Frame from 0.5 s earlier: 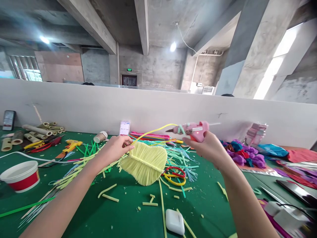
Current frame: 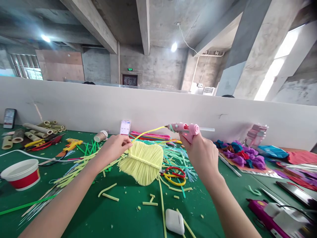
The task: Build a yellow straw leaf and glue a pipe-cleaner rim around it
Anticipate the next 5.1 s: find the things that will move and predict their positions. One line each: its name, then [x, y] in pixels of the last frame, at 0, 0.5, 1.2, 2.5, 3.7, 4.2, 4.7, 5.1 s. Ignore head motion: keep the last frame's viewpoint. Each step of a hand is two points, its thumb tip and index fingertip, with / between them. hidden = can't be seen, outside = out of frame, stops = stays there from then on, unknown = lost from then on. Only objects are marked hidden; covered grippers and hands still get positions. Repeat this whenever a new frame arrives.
pink hot glue gun: [187, 130] [169, 140] [166, 140] [165, 140] [168, 140] [170, 139] [171, 140] [172, 140]
yellow pipe cleaner rim: [151, 131] [154, 135] [158, 136] [156, 136] [157, 136] stops
left hand: [133, 144]/[130, 148] [135, 145]/[138, 139] [137, 147]/[138, 148] stops
right hand: [181, 136]/[187, 141] [168, 150]/[174, 152] [166, 152]/[171, 153] [166, 151]/[168, 151] [168, 151]/[169, 151] [170, 151]/[170, 149] [172, 151]/[171, 151] [174, 151]/[172, 149]

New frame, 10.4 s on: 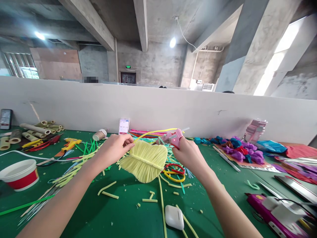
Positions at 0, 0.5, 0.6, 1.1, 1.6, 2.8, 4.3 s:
pink hot glue gun: [173, 138] [174, 138] [174, 138] [176, 138] [179, 137] [177, 137] [181, 137]
right hand: [179, 149]/[177, 148] [180, 148]/[178, 147] [180, 149]/[178, 147] [182, 148]/[180, 147] [184, 147]/[183, 146] [180, 147]/[180, 146] [185, 147]/[184, 144]

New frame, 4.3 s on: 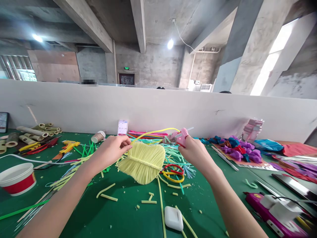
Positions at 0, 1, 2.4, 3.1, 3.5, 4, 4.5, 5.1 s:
yellow straw leaf: [142, 163] [142, 163] [148, 166] stops
pink hot glue gun: [179, 138] [180, 138] [191, 145] [187, 144] stops
yellow pipe cleaner rim: [156, 132] [156, 132] [147, 133] stops
left hand: [132, 146]/[131, 148] [132, 146]/[131, 148] [125, 165]/[123, 164] stops
right hand: [183, 147]/[183, 145] [186, 148]/[185, 146] [186, 150]/[192, 150] [184, 152]/[189, 146] [184, 153]/[188, 147] [186, 153]/[191, 146] [186, 153]/[191, 146] [184, 153]/[188, 146]

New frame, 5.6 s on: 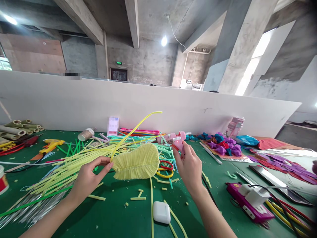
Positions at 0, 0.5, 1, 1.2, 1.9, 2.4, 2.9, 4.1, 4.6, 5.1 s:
right hand: [175, 149]/[179, 142] [176, 149]/[180, 142] [176, 149]/[180, 142] [176, 149]/[180, 142] [177, 148]/[180, 142] [178, 148]/[181, 142] [179, 148]/[182, 142] [180, 149]/[182, 143] [180, 149]/[181, 144] [178, 152]/[182, 150]

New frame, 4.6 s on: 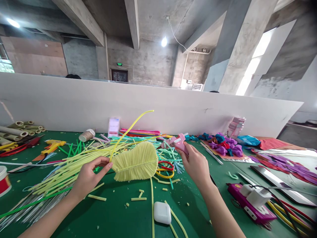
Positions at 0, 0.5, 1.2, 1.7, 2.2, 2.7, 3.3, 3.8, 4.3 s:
yellow straw leaf: [136, 163] [136, 163] [139, 164] [140, 161] [142, 162] [144, 162] [143, 161] [141, 161] [140, 161]
pink hot glue gun: [178, 141] [178, 146] [180, 162] stops
yellow pipe cleaner rim: [129, 129] [128, 129] [142, 131] [163, 127] [165, 134] [167, 134] [166, 134] [165, 133] [163, 135]
left hand: [113, 165]/[111, 165] [112, 165]/[111, 165] [116, 162]/[116, 162] [130, 147]/[128, 150] [132, 147]/[137, 137] [133, 146]/[140, 138] [131, 145]/[137, 139] [129, 145]/[136, 138] [127, 145]/[135, 139]
right hand: [181, 149]/[182, 144] [179, 152]/[182, 151] [174, 146]/[176, 145] [171, 119]/[167, 123] [171, 123]/[170, 131] [172, 125]/[172, 132] [170, 127]/[171, 133] [171, 126]/[171, 131] [169, 129]/[170, 134]

